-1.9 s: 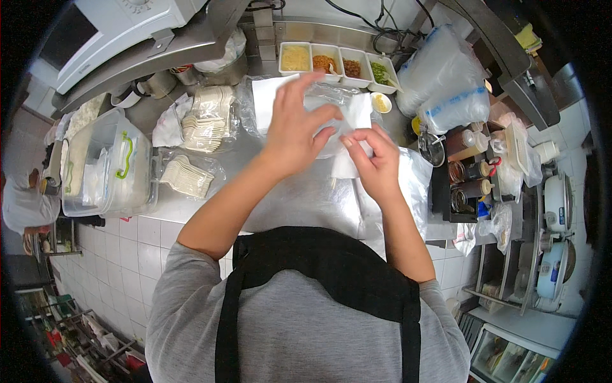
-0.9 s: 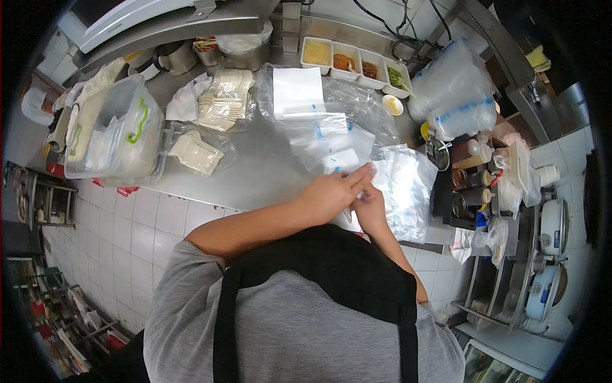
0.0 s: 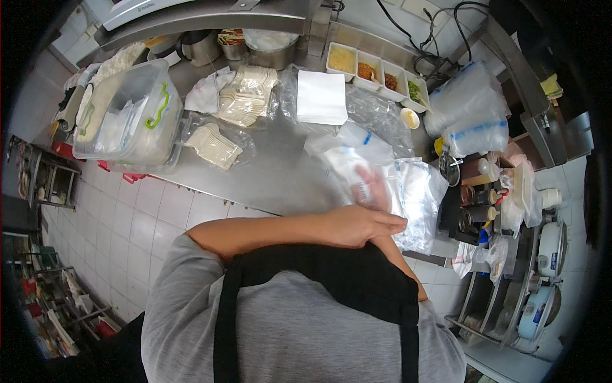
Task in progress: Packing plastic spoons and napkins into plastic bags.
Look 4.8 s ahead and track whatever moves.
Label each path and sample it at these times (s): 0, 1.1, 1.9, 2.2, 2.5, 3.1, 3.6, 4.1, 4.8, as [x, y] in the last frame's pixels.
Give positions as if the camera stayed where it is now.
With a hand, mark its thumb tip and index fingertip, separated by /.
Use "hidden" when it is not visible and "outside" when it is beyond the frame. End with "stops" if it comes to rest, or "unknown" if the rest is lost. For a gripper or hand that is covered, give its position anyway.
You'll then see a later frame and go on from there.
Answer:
folded white napkin bundle: [344, 168] [325, 190] [313, 196] [306, 199] [348, 177] [419, 192] [416, 177] [413, 181] [413, 181]
clear plastic bag with blue stripe: [354, 174] [340, 187] [331, 188] [326, 185] [363, 178] [425, 198] [418, 185] stops
left hand: [364, 232]/[399, 221] [322, 166]/[326, 158] [316, 168]/[320, 165] [305, 179]/[310, 173] [346, 149]/[348, 146] [434, 168]/[438, 153] [223, 104]/[223, 88] [216, 114]/[213, 109] [256, 161]/[260, 155]
right hand: [349, 196]/[348, 176] [343, 209]/[330, 202] [334, 217]/[326, 207] [325, 218]/[320, 209] [359, 227]/[362, 196] [396, 200]/[410, 180] [408, 181]/[415, 169] [329, 128]/[329, 123] [259, 123]/[261, 117]

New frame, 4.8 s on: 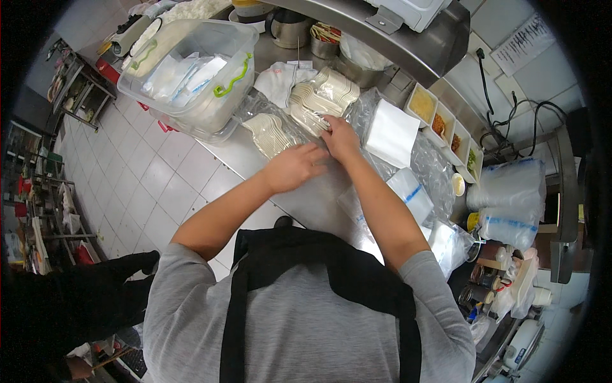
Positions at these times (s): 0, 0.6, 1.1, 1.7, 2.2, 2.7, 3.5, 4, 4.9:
cream plastic fork: hidden [286, 177] [308, 165] [354, 178] [398, 190] [403, 202] [379, 185] [366, 181] [342, 195]
cream plastic spoon: hidden [317, 118] [333, 146] [357, 173] [399, 187] [403, 199] [378, 184] [366, 180] [341, 193]
white paper napkin: hidden hidden hidden [395, 135] [395, 135] [394, 134] [345, 203] [339, 205] [339, 207]
left hand: [310, 174]/[317, 169] [268, 203]/[267, 198] [305, 199]/[303, 192] [346, 207]/[348, 190] [382, 191]/[388, 187] [381, 149]/[382, 146] [319, 222]/[325, 215] [276, 105]/[279, 97] [302, 230]/[308, 225]
right hand: [321, 133]/[325, 127] [325, 133]/[328, 134] [342, 167]/[349, 164] [353, 189]/[350, 184] [389, 204]/[387, 205] [398, 218]/[390, 214] [388, 201]/[387, 189] [374, 198]/[375, 187] [350, 209]/[352, 200]

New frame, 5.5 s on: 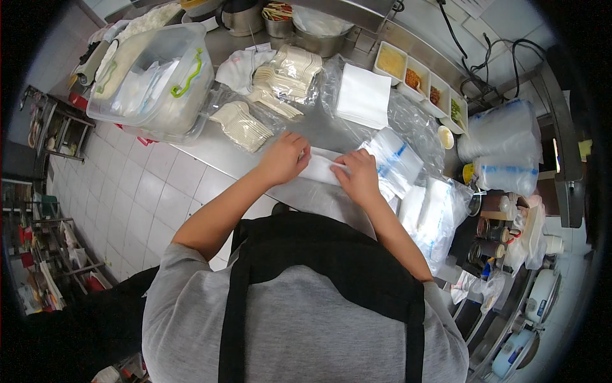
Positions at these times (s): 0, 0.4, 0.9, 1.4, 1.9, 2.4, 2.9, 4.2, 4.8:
clear plastic bag with blue stripe: [389, 163] [389, 163] [398, 169] [407, 171] [409, 190] [355, 143] [343, 148] [355, 180] [364, 174]
white paper napkin: [323, 167] [322, 165] [399, 200] [430, 217] [406, 191] [419, 185] [412, 191] [368, 182] [403, 201]
left hand: [303, 160]/[304, 154] [311, 156]/[312, 147] [356, 172]/[365, 162] [370, 177]/[373, 172] [384, 174]/[384, 166] [318, 111]/[321, 98] [333, 152]/[331, 140] [359, 177]/[345, 175] [358, 187]/[370, 184]
right hand: [332, 173]/[336, 167] [333, 161]/[334, 149] [406, 205]/[414, 192] [431, 234]/[426, 219] [407, 201]/[405, 190] [412, 197]/[411, 187] [408, 203]/[403, 195] [358, 192]/[365, 186] [395, 206]/[401, 204]

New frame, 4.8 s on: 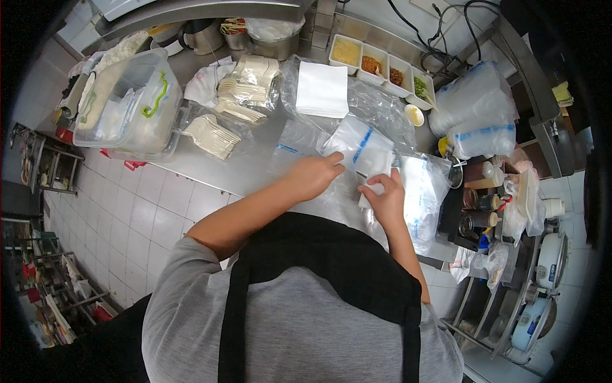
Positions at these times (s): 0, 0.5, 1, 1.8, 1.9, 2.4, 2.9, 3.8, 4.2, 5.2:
clear plastic bag with blue stripe: [306, 151] [308, 156] [327, 163] [315, 184] [314, 181] [318, 176] [299, 160] [323, 117] [353, 153] [424, 184]
white paper napkin: [375, 182] [356, 184] [326, 162] [301, 175] [299, 183] [300, 181] [285, 162] [308, 134] [326, 160] [418, 176]
left hand: [327, 176]/[338, 171] [335, 186]/[356, 164] [349, 197]/[374, 179] [298, 154]/[298, 155] [301, 146]/[301, 149] [292, 149]/[294, 148] [283, 141]/[284, 130] [286, 106]/[283, 95] [332, 122]/[335, 110] [356, 171]/[370, 142]
right hand: [368, 188]/[373, 185] [354, 214]/[348, 198] [342, 179]/[336, 162] [316, 193]/[304, 179] [314, 199]/[301, 187] [318, 203]/[312, 191] [305, 188]/[300, 172] [365, 132]/[382, 97] [373, 195]/[377, 189] [403, 212]/[427, 195]

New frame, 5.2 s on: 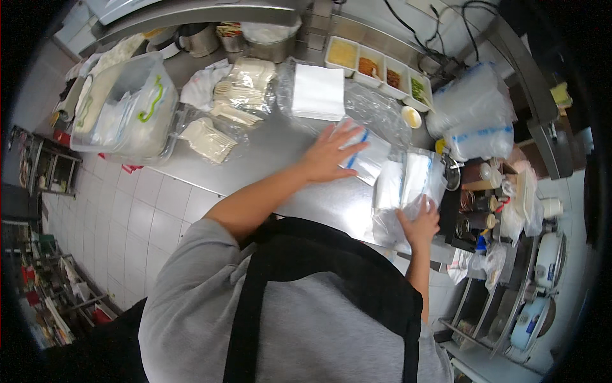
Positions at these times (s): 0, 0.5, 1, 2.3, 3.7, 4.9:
white paper napkin: [415, 179] [402, 178] stops
cream plastic fork: hidden hidden hidden hidden [301, 150] [326, 185]
cream plastic spoon: hidden hidden hidden [248, 109] [305, 145] [324, 183]
left hand: [352, 174]/[367, 145] [245, 172]/[244, 162] [217, 132]/[212, 118] [239, 152]/[241, 148] [290, 186]/[287, 180] [310, 104]/[309, 101]
right hand: [400, 215]/[424, 197] [325, 117]/[326, 109] [327, 114]/[326, 110] [263, 118]/[264, 116] [304, 151]/[296, 154] [335, 195]/[338, 188]

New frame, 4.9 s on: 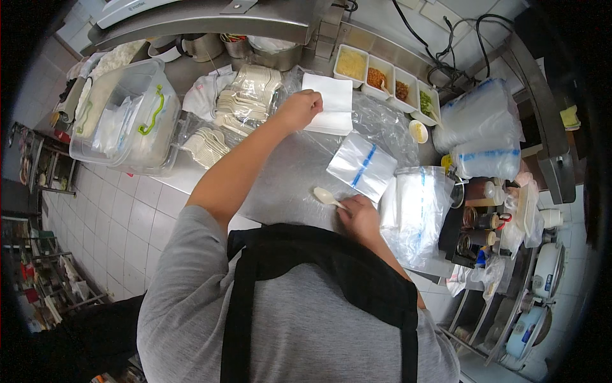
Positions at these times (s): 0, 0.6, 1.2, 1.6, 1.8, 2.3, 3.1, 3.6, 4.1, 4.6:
cream plastic fork: [331, 200] [304, 185] [305, 190] [305, 194] [309, 194] [311, 189] hidden hidden hidden hidden
cream plastic spoon: [329, 198] [302, 183] [303, 189] [303, 193] [307, 193] [309, 188] hidden hidden hidden hidden
white paper napkin: [327, 100] [297, 197] [302, 191] [297, 197] [297, 198] [298, 199] [288, 188] [289, 182] [302, 182] [392, 216]
left hand: [318, 116]/[317, 113] [284, 226]/[289, 219] [300, 173]/[298, 168] [292, 197]/[296, 189] [293, 199]/[298, 189] [290, 198]/[295, 185] [282, 184]/[277, 179] [283, 181]/[280, 168] [238, 123]/[238, 113] [284, 114]/[283, 97]
right hand: [340, 211]/[343, 204] [315, 196]/[317, 190] [319, 177]/[325, 174] [321, 230]/[316, 217] [317, 233]/[309, 223] [311, 232]/[311, 225] [303, 186]/[307, 181] [304, 175]/[303, 166] [313, 182]/[311, 170] [400, 224]/[391, 212]

